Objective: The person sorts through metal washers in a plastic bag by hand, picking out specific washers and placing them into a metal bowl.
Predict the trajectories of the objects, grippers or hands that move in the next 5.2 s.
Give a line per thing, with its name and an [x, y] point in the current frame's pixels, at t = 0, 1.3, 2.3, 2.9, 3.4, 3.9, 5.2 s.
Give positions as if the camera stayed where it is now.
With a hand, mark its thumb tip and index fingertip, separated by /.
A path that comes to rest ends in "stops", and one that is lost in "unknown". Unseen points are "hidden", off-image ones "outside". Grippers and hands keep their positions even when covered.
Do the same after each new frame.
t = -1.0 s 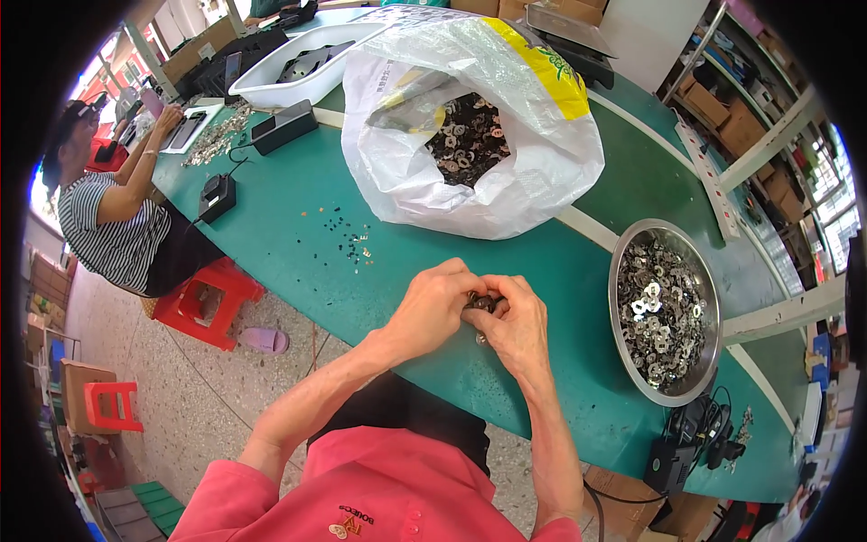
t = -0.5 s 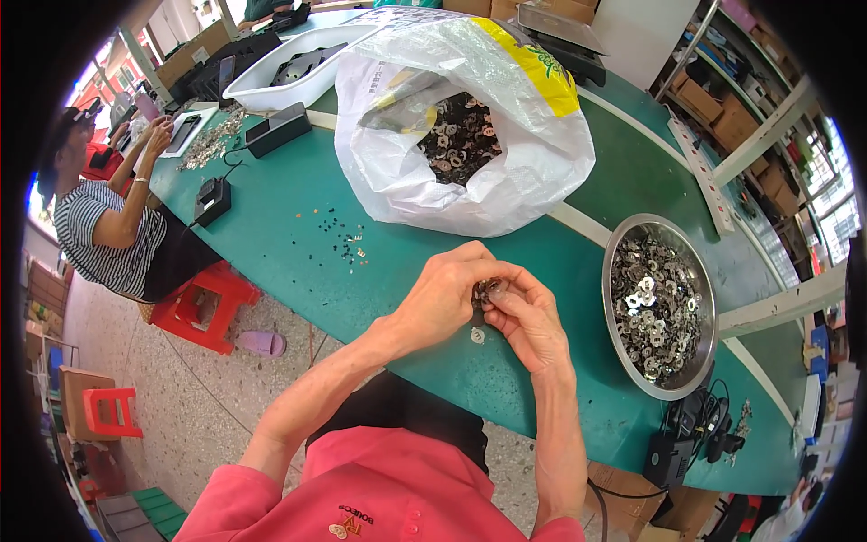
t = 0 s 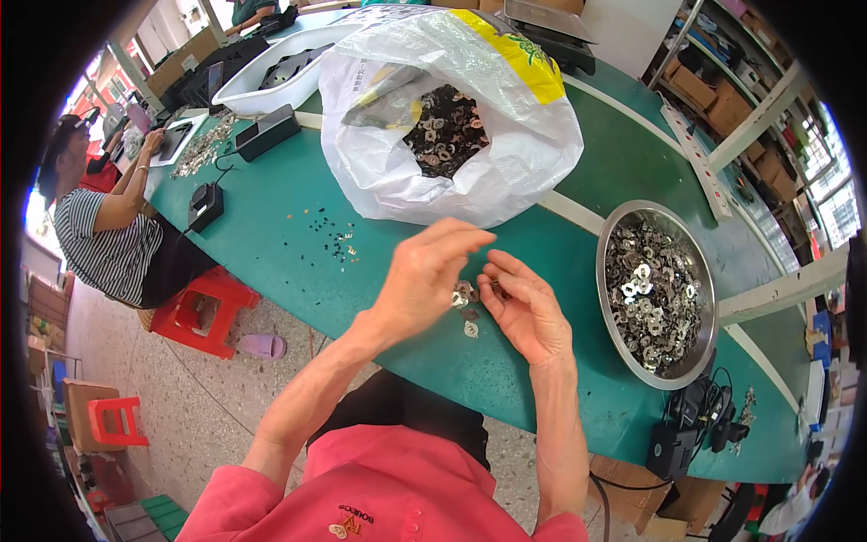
handful of metal washers: [499, 290] [514, 295] [502, 301] [534, 293] [523, 293] [510, 304] hidden
single silver washer: [471, 329] hidden hidden [479, 306] hidden hidden hidden
left hand: [465, 269]/[486, 246] [489, 298]/[508, 284] [486, 297]/[496, 290] [476, 307]/[488, 285] [465, 295]/[476, 291] [510, 291]/[515, 285] [441, 245]/[451, 236]
right hand: [503, 279]/[493, 258] [539, 260]/[508, 257] [525, 263]/[503, 267] [552, 261]/[535, 259] [540, 263]/[520, 260] [529, 265]/[514, 266] [519, 259]/[517, 246]

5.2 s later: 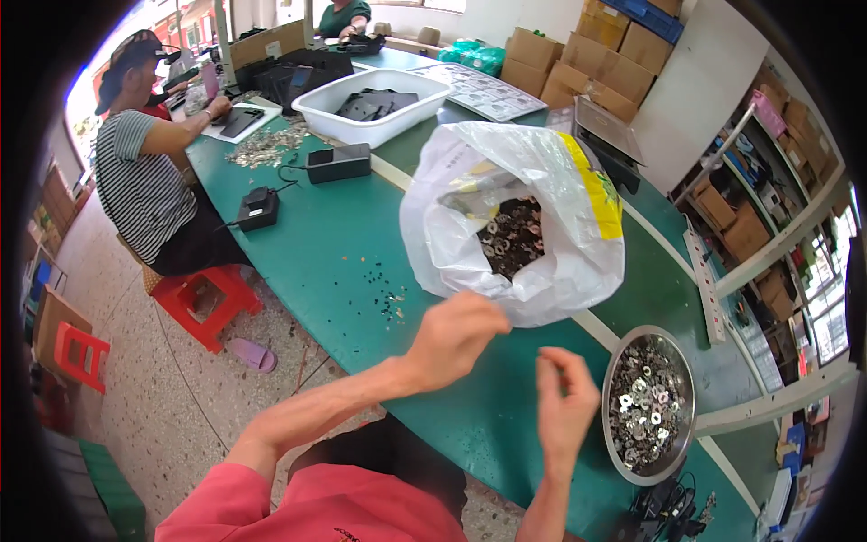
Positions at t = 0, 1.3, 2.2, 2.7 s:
left hand: [491, 337]/[503, 333] [524, 275]/[543, 250] [533, 278]/[542, 252] [528, 276]/[532, 256]
right hand: [550, 364]/[551, 353] [507, 379]/[508, 367] stops

